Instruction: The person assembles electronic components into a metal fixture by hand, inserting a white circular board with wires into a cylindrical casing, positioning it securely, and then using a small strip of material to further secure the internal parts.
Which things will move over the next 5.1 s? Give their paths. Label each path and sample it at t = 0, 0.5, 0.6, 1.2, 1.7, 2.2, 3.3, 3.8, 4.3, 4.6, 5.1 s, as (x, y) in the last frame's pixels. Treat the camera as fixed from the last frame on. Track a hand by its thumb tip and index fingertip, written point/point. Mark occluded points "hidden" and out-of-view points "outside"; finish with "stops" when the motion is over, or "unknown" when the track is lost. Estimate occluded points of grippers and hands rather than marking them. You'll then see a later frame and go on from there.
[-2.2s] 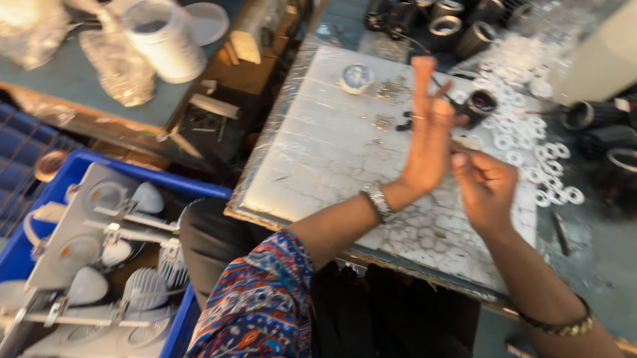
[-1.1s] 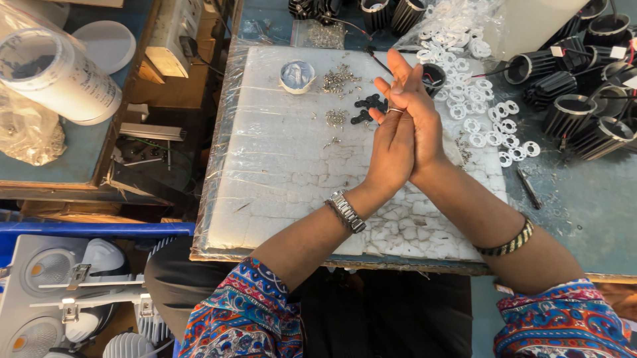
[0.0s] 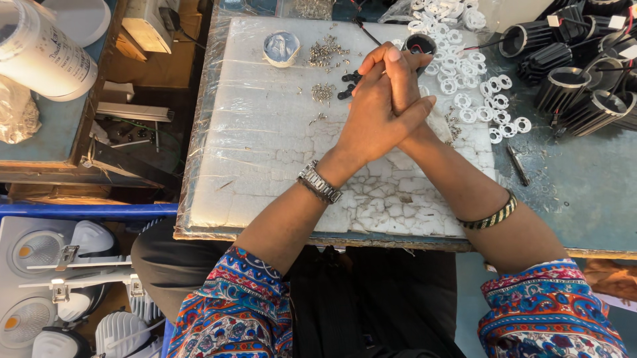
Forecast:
left hand: (429, 104)/(426, 58) (428, 104)/(425, 59) (426, 104)/(422, 61) (417, 77)/(426, 52) (410, 77)/(431, 52) (397, 72)/(433, 54) (433, 129)/(420, 53) (417, 146)/(421, 62) (357, 62)/outside (374, 78)/(377, 49) (386, 70)/(391, 50)
right hand: (405, 59)/(373, 50) (404, 60)/(376, 55) (405, 59)/(379, 55) (399, 57)/(378, 60) (397, 59)/(377, 70) (395, 62)/(377, 75) (387, 56)/(368, 84) (380, 66)/(369, 87) (442, 20)/(451, 10) (411, 80)/(426, 22) (396, 57)/(423, 7)

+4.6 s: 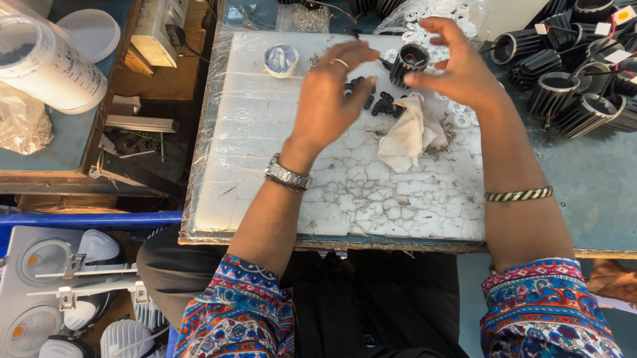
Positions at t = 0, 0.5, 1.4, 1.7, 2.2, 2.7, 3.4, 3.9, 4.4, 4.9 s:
black finned cylindrical casing: (409, 65) (410, 42) (386, 71) (388, 71) (385, 74) (381, 78) stops
square wired LED chip: hidden (409, 54) (381, 79) (382, 80) hidden hidden hidden (377, 75) (373, 66) (371, 66)
left hand: (373, 79)/(375, 51) (384, 71)/(388, 52) (361, 75)/(378, 56) (368, 79)/(377, 67) (361, 90)/(379, 78) (358, 98)/(370, 80) (357, 99)/(367, 86) (354, 73)/(372, 76) (345, 45)/(366, 58) (348, 47)/(364, 58)
right hand: (410, 83)/(424, 26) (395, 60)/(419, 11) (374, 87)/(387, 27) (376, 89)/(391, 27) (372, 92)/(388, 27) (370, 97)/(382, 33) (369, 100)/(386, 29) (365, 104)/(392, 24) (365, 98)/(378, 58) (365, 99)/(381, 60)

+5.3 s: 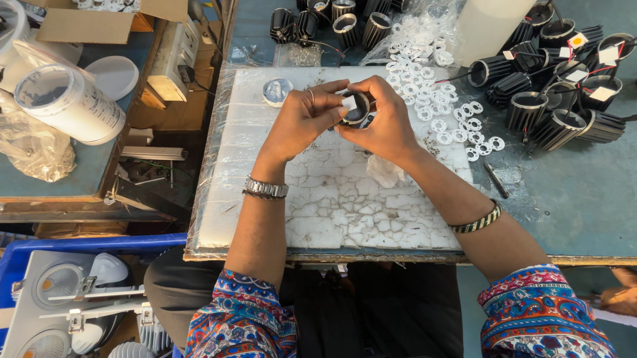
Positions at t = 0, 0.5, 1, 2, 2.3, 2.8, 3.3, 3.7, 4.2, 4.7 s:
black finned cylindrical casing: (355, 108) (355, 108) (346, 114) (344, 123) (344, 123) (345, 122) (342, 125) (341, 142) (343, 140) (348, 147)
square wired LED chip: (349, 103) (354, 111) (343, 97) (347, 107) (347, 107) (349, 109) (346, 113) (348, 126) (346, 124) (350, 131)
left hand: (342, 112)/(349, 103) (348, 116)/(349, 108) (335, 97)/(339, 96) (336, 104)/(342, 102) (337, 105)/(340, 106) (340, 107)/(343, 108) (339, 109)/(343, 109) (344, 120)/(341, 124) (342, 119)/(340, 123) (346, 127)/(344, 133)
right hand: (337, 126)/(351, 89) (337, 125)/(350, 89) (333, 133)/(347, 101) (322, 147)/(350, 98) (322, 146)/(350, 98) (322, 143)/(353, 99) (323, 152)/(343, 98) (376, 101)/(382, 98) (417, 78)/(421, 75) (379, 84)/(369, 67)

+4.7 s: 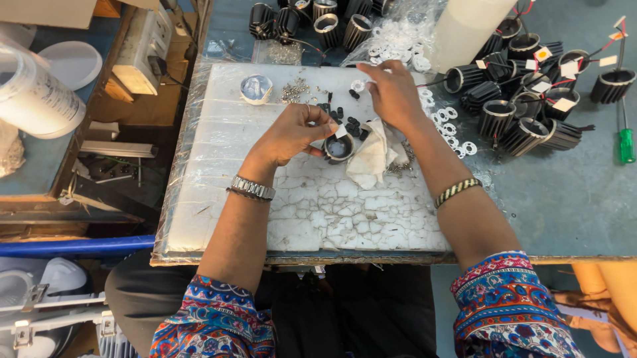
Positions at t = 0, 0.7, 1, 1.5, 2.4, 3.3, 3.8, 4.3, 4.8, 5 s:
square wired LED chip: (340, 131) (344, 139) (345, 138) (343, 139) (341, 142) (342, 142) (343, 144) (344, 147) (348, 152) (347, 152)
white plastic holder ring: hidden (357, 94) (367, 93) (382, 120) hidden (345, 113) (349, 115) (342, 125) (346, 123) (341, 128)
left hand: (337, 127)/(334, 133) (338, 137)/(336, 133) (338, 137)/(335, 134) (338, 138)/(335, 135) (337, 142)/(331, 140) (339, 142)/(330, 141) (337, 142)/(330, 140) (338, 144)/(330, 143) (340, 152)/(336, 149) (339, 151)/(335, 148)
right hand: (370, 85)/(360, 67) (364, 91)/(360, 85) (370, 90)/(367, 82) (393, 134)/(371, 119) (381, 119)/(378, 107) (349, 106)/(341, 102) (355, 109)/(349, 93) (345, 120)/(339, 98) (350, 117)/(350, 89) (346, 123)/(344, 106)

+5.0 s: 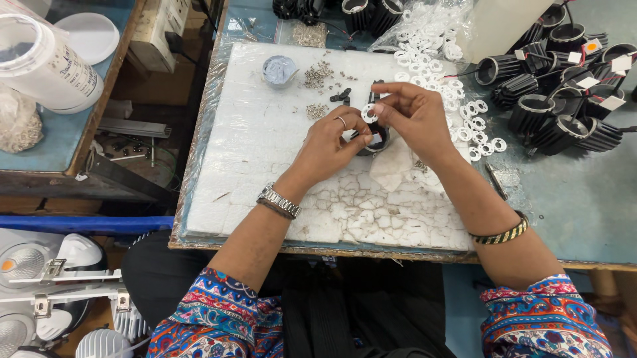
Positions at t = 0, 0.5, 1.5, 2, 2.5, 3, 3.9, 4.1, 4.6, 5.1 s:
square wired LED chip: (375, 139) (375, 129) (374, 131) (375, 123) (376, 120) (371, 119) (366, 120) stops
white plastic holder ring: (370, 113) (371, 120) (374, 129) (375, 122) (375, 119) (371, 119) (366, 120) stops
left hand: (368, 138)/(363, 135) (368, 128)/(364, 128) (366, 129)/(360, 128) (358, 126)/(362, 112) (363, 127)/(364, 117) (363, 122)/(364, 117) (360, 116)/(355, 122) stops
right hand: (377, 108)/(375, 90) (380, 124)/(377, 111) (382, 139)/(372, 121) (380, 134)/(368, 114) (379, 130)/(371, 111) (378, 126)/(374, 109) (372, 124)/(370, 111) (371, 131)/(368, 113) (378, 128)/(370, 102) (376, 127)/(367, 112)

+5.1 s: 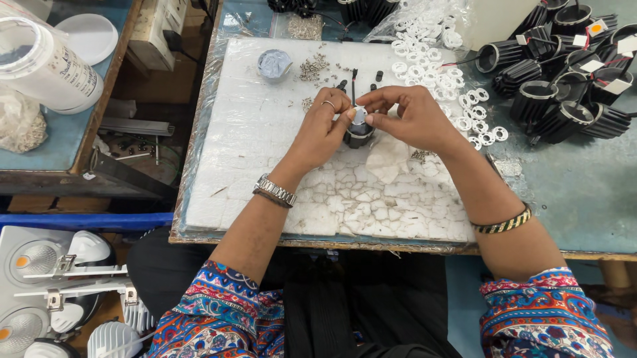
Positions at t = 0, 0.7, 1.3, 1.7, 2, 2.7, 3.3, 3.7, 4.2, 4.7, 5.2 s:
black finned cylindrical casing: (358, 134) (359, 138) (363, 140) (357, 144) (356, 144) (359, 146) (354, 146) (357, 145) (358, 145) (363, 150) (363, 147)
square wired LED chip: (358, 116) (361, 122) (366, 122) (361, 132) (361, 131) (366, 130) (360, 126) (362, 125) (362, 125) (368, 132) (369, 127)
white plastic holder ring: (358, 115) (361, 121) (366, 122) (361, 132) (361, 131) (366, 130) (360, 126) (362, 125) (362, 125) (368, 132) (369, 127)
small white applicator strip: hidden hidden hidden hidden hidden (288, 76) (288, 74) (279, 65) (279, 78) (286, 79) (298, 52)
left hand: (353, 110)/(345, 116) (352, 120)/(347, 123) (360, 126)/(357, 128) (354, 135)/(350, 138) (353, 131)/(353, 137) (357, 134)/(353, 134) (352, 130)/(350, 129) (354, 130)/(352, 128) (355, 129)/(355, 128) (361, 136)/(365, 128) (359, 131)/(362, 126)
right hand: (370, 120)/(362, 105) (367, 122)/(361, 111) (376, 123)/(368, 110) (372, 130)/(366, 125) (371, 130)/(365, 126) (382, 125)/(374, 120) (293, 81)/(291, 71) (290, 60)/(289, 59) (286, 73)/(286, 72) (297, 75)/(295, 66) (312, 49)/(306, 42)

